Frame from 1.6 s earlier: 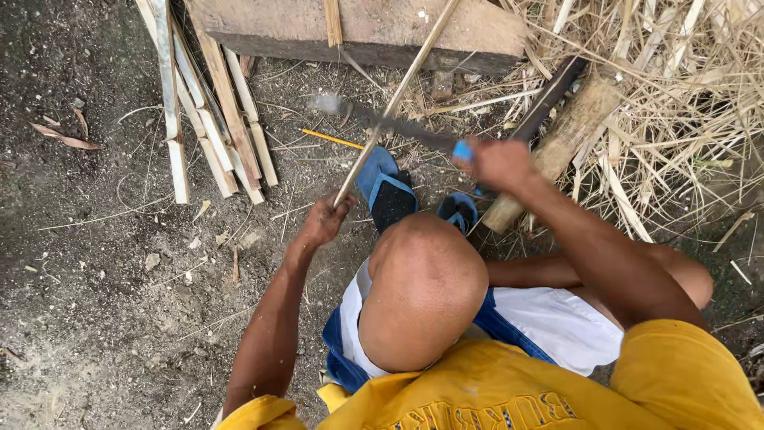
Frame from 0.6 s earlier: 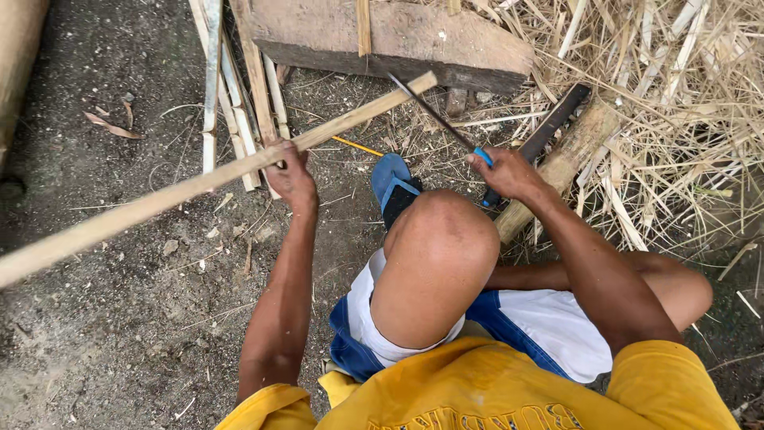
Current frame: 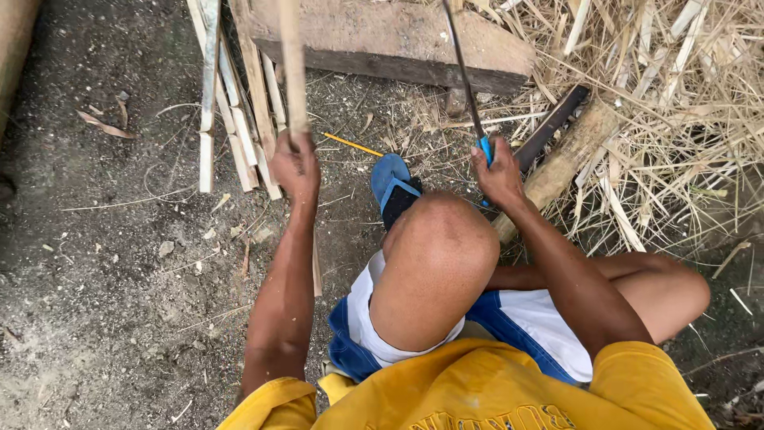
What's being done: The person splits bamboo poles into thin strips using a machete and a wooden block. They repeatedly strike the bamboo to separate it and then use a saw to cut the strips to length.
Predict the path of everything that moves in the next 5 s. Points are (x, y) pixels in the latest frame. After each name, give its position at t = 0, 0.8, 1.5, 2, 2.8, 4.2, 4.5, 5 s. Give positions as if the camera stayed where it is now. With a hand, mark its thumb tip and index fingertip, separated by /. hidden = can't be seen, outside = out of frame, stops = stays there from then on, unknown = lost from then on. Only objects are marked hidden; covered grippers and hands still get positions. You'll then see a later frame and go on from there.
machete with blue handle: (468, 90) (421, 122) (472, 89) (419, 124) (408, 139) (497, 66) (425, 121) (456, 81)
long pale bamboo strip: (295, 90) (401, 144) (382, 148) (396, 151) (389, 154) (410, 131) (407, 141) (400, 144)
left hand: (301, 128)/(298, 130) (384, 179)/(376, 180) (341, 215)/(341, 216) (381, 186)/(374, 204) (372, 190)/(361, 190) (411, 137)/(403, 130) (402, 150)/(402, 149) (403, 157)/(397, 150)
right hand: (474, 148)/(488, 151) (451, 162)/(470, 160) (495, 120)/(522, 117) (456, 161)/(480, 156) (451, 176)/(470, 159) (511, 103)/(534, 109) (474, 155)/(496, 142) (492, 127)/(514, 126)

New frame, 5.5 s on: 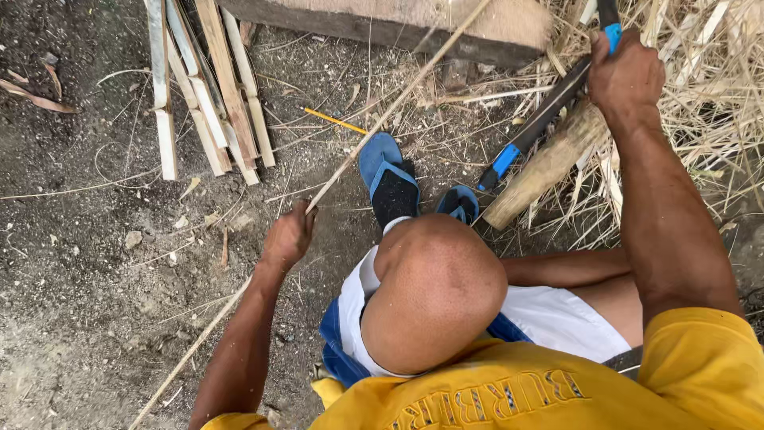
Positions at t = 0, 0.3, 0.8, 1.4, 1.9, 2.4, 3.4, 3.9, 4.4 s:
machete with blue handle: (606, 12) (388, 139) (505, 56) (498, 58) (425, 87) (531, 43) (425, 74) (369, 168) (532, 43)
long pale bamboo strip: (313, 205) (323, 200) (319, 203) (317, 212) (327, 206) (336, 183) (379, 148) (381, 156) (333, 189)
left hand: (317, 209)/(314, 206) (352, 173)/(336, 177) (337, 197)/(325, 201) (326, 221)/(317, 221) (348, 179)/(347, 183) (374, 163)/(358, 126) (362, 181)/(363, 202) (361, 192)/(359, 212) (323, 208)/(318, 223)
right hand: (582, 48)/(596, 65) (447, 170)/(472, 151) (521, 101)/(546, 106) (510, 98)/(533, 106) (458, 144)/(480, 143) (533, 87)/(554, 93) (455, 132)/(478, 123) (455, 164)/(476, 149) (532, 92)/(553, 100)

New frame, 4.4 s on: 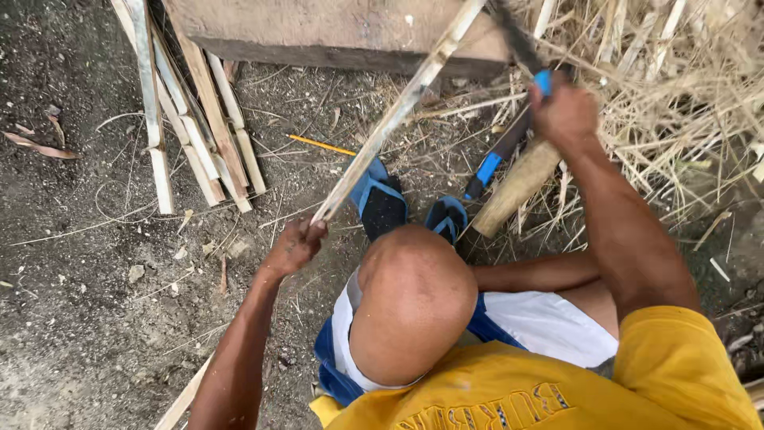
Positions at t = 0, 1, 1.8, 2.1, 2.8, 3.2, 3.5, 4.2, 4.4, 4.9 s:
machete with blue handle: (518, 42) (463, 88) (402, 110) (445, 60) (510, 44) (577, 35) (404, 132) (422, 112) (433, 90) (498, 34)
long pale bamboo strip: (334, 201) (329, 213) (345, 193) (340, 200) (330, 211) (322, 213) (360, 178) (346, 185) (351, 188) (334, 212)
left hand: (325, 220)/(323, 234) (329, 217)/(324, 219) (352, 191)/(340, 200) (346, 201)/(332, 205) (328, 221)/(316, 213) (317, 229)/(308, 223) (358, 195)/(353, 197) (340, 218)/(337, 230) (342, 217)/(340, 228) (334, 229)/(335, 229)
right hand: (523, 91)/(546, 96) (487, 122)/(511, 109) (443, 155)/(460, 147) (476, 113)/(499, 111) (526, 81)/(554, 82) (566, 75)/(583, 94) (449, 179)/(471, 165) (465, 145)/(489, 134) (479, 134)/(507, 118) (522, 90)/(547, 91)

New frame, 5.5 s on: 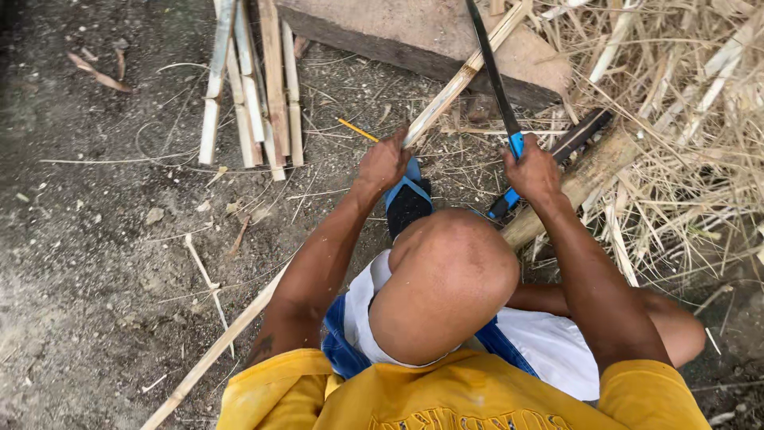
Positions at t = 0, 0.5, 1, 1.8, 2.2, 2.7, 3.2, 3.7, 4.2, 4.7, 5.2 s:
machete with blue handle: (495, 81) (387, 123) (363, 110) (346, 79) (483, 44) (500, 78) (537, 56) (501, 67) (502, 60) (388, 148) (445, 79)
long pale bamboo strip: (346, 203) (189, 322) (222, 305) stops
bamboo strip with gray-green skin: (222, 36) (222, 36) (222, 36) outside (473, 25) (509, 61) (461, 109) (456, 116) (448, 124) (428, 150) (386, 156)
left hand: (410, 152)/(404, 126) (368, 207)/(362, 180) (270, 167)/(241, 143) (262, 124)/(257, 136) (396, 157)/(387, 163) (438, 139)/(437, 149) (376, 202)/(379, 209) (357, 217)/(357, 212) (433, 133)/(436, 160) (393, 185)/(390, 196) (399, 165)/(385, 156)
right hand: (504, 152)/(524, 146) (433, 176)/(447, 163) (410, 166)/(424, 153) (387, 145)/(403, 133) (507, 138)/(522, 113) (519, 142)/(533, 145) (550, 112)/(574, 109) (523, 126)/(547, 116) (509, 116)/(520, 128) (461, 161)/(472, 155) (469, 139)/(495, 128)

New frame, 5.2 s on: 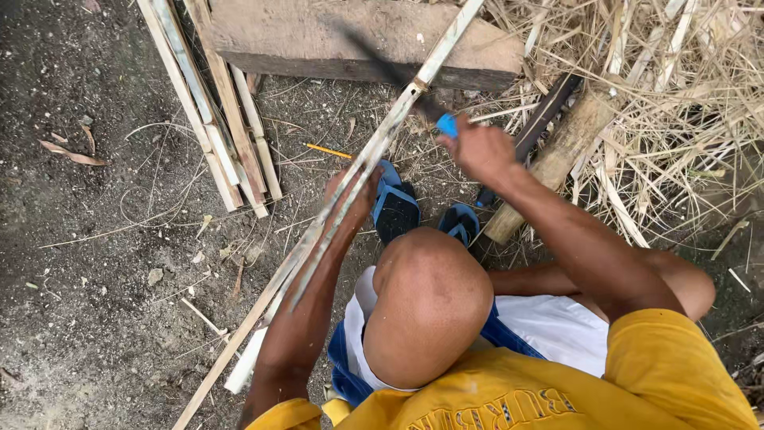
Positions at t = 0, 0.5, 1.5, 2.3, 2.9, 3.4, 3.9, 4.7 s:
machete with blue handle: (406, 86) (453, 56) (484, 52) (532, 42) (610, 26) (492, 65) (447, 72) (482, 91)
bamboo strip with gray-green skin: (358, 179) (350, 201) (364, 164) (348, 205) (345, 200) (389, 179) stops
pale green bamboo offcut: hidden hidden hidden hidden hidden (405, 50) (390, 56) outside
left hand: (377, 182)/(363, 175) (372, 193)/(358, 188) (380, 167)/(361, 158) (312, 276)/(295, 266) (295, 275)/(283, 261) (384, 122)/(365, 93) (363, 127)/(357, 105) (411, 120)/(414, 98)
right hand: (442, 141)/(469, 124) (474, 109)/(498, 106) (486, 98)/(512, 95) (537, 75)/(565, 76) (578, 66)/(596, 76) (488, 119)/(492, 131) (454, 128)/(461, 123) (486, 166)/(498, 168)

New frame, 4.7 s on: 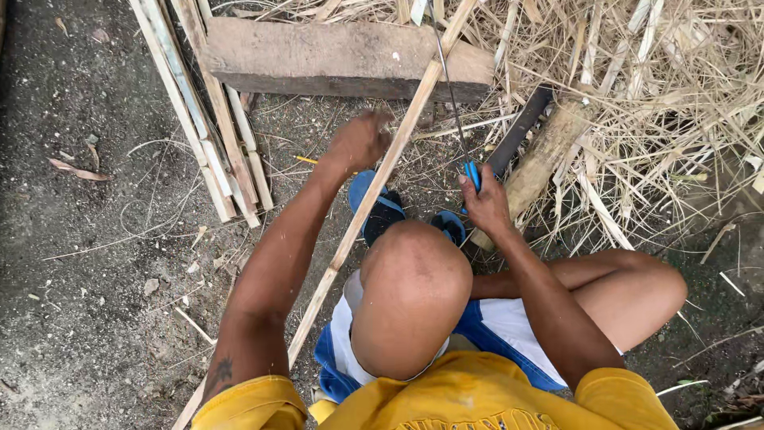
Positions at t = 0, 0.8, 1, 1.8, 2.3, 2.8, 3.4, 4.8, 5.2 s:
machete with blue handle: (454, 107) (373, 131) (410, 89) (410, 100) (414, 108) (354, 184) (361, 181) (462, 69) (450, 86)
bamboo strip with gray-green skin: (370, 197) (371, 160) (360, 175) (348, 201) (333, 211) (360, 176) (337, 203) (311, 227) (174, 112)
left hand: (387, 137)/(389, 117) (360, 183)/(363, 178) (352, 198)/(350, 193) (347, 214)/(343, 221) (325, 230)/(325, 240) (353, 195)/(352, 194) (334, 211)/(335, 214) (361, 178)/(371, 177) (227, 87)/(219, 71)
right hand: (462, 177)/(475, 178) (417, 172)/(438, 166) (446, 126)/(470, 118) (445, 143)/(470, 142) (457, 148)/(478, 129) (414, 194)/(433, 184) (434, 182)/(447, 168) (480, 123)/(503, 121) (482, 140)/(504, 140)

